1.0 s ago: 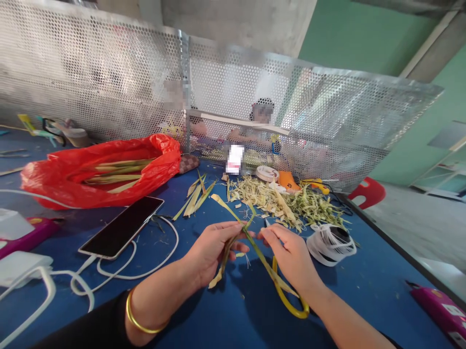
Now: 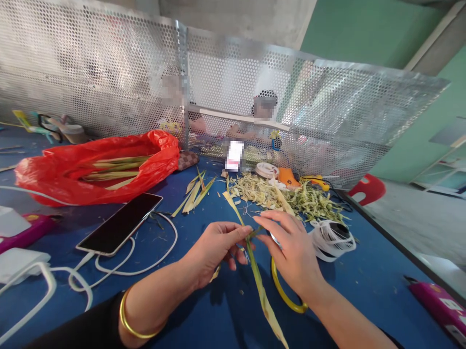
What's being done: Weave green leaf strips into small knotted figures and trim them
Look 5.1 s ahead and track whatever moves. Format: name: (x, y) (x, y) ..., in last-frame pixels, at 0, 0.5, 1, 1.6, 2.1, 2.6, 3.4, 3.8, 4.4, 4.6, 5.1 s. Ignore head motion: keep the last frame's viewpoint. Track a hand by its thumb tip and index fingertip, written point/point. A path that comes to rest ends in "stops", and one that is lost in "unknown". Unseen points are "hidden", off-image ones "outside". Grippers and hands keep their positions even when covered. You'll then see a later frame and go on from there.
woven green leaf strip figure: (248, 237) (252, 243) (244, 219) (246, 228) (243, 226) (242, 229) (246, 230) (253, 256) (246, 237) (247, 235) (242, 231)
left hand: (252, 227)/(251, 239) (258, 238)/(256, 247) (250, 224)/(249, 220) (252, 232)/(249, 225) (248, 225)/(246, 224) (248, 225)/(247, 230) (250, 229)/(250, 230) (261, 265)/(264, 277) (248, 234)/(256, 235) (250, 235)/(257, 235) (251, 234)/(250, 232)
right hand: (264, 233)/(257, 222) (267, 231)/(260, 235) (254, 257)/(249, 253) (246, 260)/(250, 275) (261, 243)/(259, 234) (255, 251)/(254, 267) (267, 240)/(264, 221) (252, 250)/(254, 262) (256, 253)/(247, 252) (257, 251)/(248, 251) (245, 267)/(233, 260)

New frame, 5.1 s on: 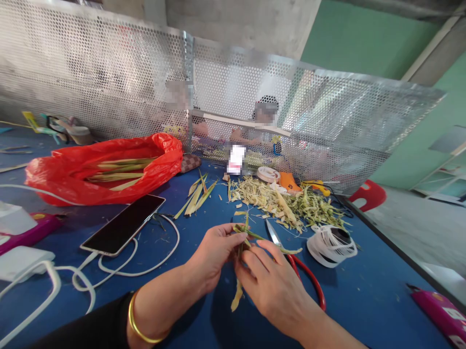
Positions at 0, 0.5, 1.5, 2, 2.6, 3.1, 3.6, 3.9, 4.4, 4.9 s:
woven green leaf strip figure: (245, 234) (256, 247) (244, 238) (255, 248) (258, 246) (247, 234) (254, 241) (256, 245) (256, 246) (261, 251)
left hand: (253, 237)/(253, 235) (259, 252)/(263, 246) (250, 236)/(249, 238) (259, 255)/(265, 260) (263, 250)/(263, 247) (248, 232)/(246, 233) (257, 242)/(252, 241) (259, 245)/(254, 244) (258, 248)/(258, 247) (256, 257)/(262, 260)
right hand: (247, 271)/(235, 264) (266, 236)/(266, 245) (252, 262)/(243, 260) (265, 243)/(262, 246) (263, 238)/(264, 245) (278, 243)/(271, 228) (281, 243)/(272, 241) (275, 234)/(273, 243) (266, 247)/(276, 266) (265, 246)/(274, 262)

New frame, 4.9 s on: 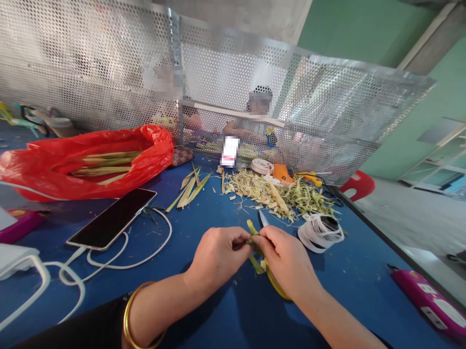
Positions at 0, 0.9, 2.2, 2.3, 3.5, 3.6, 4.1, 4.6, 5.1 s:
woven green leaf strip figure: (252, 240) (265, 270) (248, 239) (241, 231) (236, 227) (238, 227) (240, 221) (241, 225) (240, 226)
left hand: (248, 246)/(253, 249) (253, 276)/(241, 280) (259, 237)/(256, 251) (252, 227)/(248, 241) (247, 221)/(241, 239) (248, 222)/(241, 240) (250, 223)/(247, 233) (249, 228)/(246, 236) (248, 225)/(245, 224)
right hand: (256, 236)/(264, 250) (257, 230)/(261, 239) (269, 216)/(265, 214) (263, 226)/(258, 220) (231, 242)/(229, 259) (232, 241)/(231, 258) (234, 239)/(238, 260) (232, 244)/(231, 256) (231, 250)/(229, 268)

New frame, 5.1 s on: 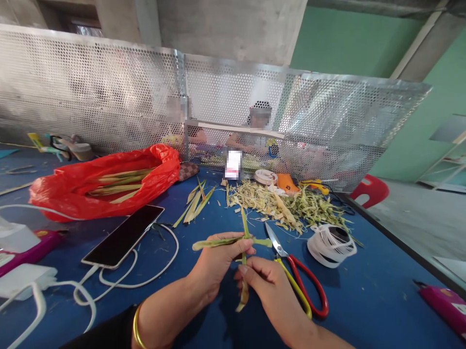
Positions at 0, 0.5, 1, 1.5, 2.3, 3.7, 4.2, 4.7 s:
woven green leaf strip figure: (246, 240) (245, 238) (249, 245) (246, 244) (254, 260) (248, 246) (257, 266) (246, 234)
left hand: (254, 239)/(251, 238) (249, 235)/(250, 240) (254, 239)/(252, 250) (253, 243)/(249, 249) (264, 258)/(263, 267) (251, 237)/(257, 250) (267, 260)/(268, 273) (251, 232)/(255, 232)
right hand: (238, 266)/(237, 285) (242, 266)/(242, 286) (255, 249)/(260, 266) (256, 256)/(261, 272) (264, 238)/(268, 248) (277, 231)/(273, 234) (261, 241)/(269, 254) (253, 258)/(248, 259)

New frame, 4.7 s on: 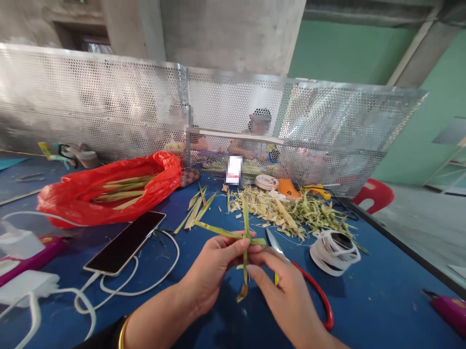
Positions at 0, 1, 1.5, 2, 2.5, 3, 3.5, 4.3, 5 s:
woven green leaf strip figure: (247, 239) (244, 239) (248, 251) (256, 262) (257, 267) (259, 273) (264, 283) (262, 269) (250, 245)
left hand: (252, 238)/(256, 238) (246, 231)/(253, 237) (258, 248)/(255, 251) (263, 251)/(263, 271) (264, 262)/(263, 274) (271, 270)/(267, 288) (276, 288)/(268, 309) (271, 268)/(268, 287) (257, 248)/(258, 243)
right hand: (254, 264)/(249, 266) (266, 260)/(265, 267) (258, 265)/(266, 284) (266, 245)/(268, 258) (265, 244)/(273, 266) (259, 251)/(258, 255) (258, 255)/(266, 266) (259, 249)/(262, 259) (248, 264)/(248, 281)

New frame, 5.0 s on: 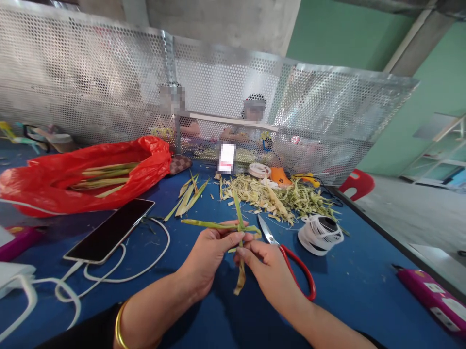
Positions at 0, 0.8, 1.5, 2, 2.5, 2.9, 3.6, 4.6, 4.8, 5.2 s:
woven green leaf strip figure: (241, 231) (254, 233) (255, 240) (237, 224) (241, 232) (234, 227) (230, 225) (248, 247) (245, 243) (254, 226)
left hand: (248, 233)/(249, 228) (253, 243)/(253, 223) (257, 245)/(259, 240) (241, 227)/(240, 221) (247, 236)/(246, 227) (241, 229)/(240, 220) (234, 222)/(232, 218) (253, 240)/(255, 251) (247, 235)/(252, 242) (233, 215)/(243, 227)
right hand: (239, 249)/(238, 264) (262, 225)/(263, 231) (257, 230)/(262, 241) (241, 256)/(238, 256) (239, 250)/(244, 268) (243, 241)/(244, 255) (256, 234)/(252, 238) (266, 222)/(260, 225) (266, 221)/(260, 228) (259, 230)/(261, 242)

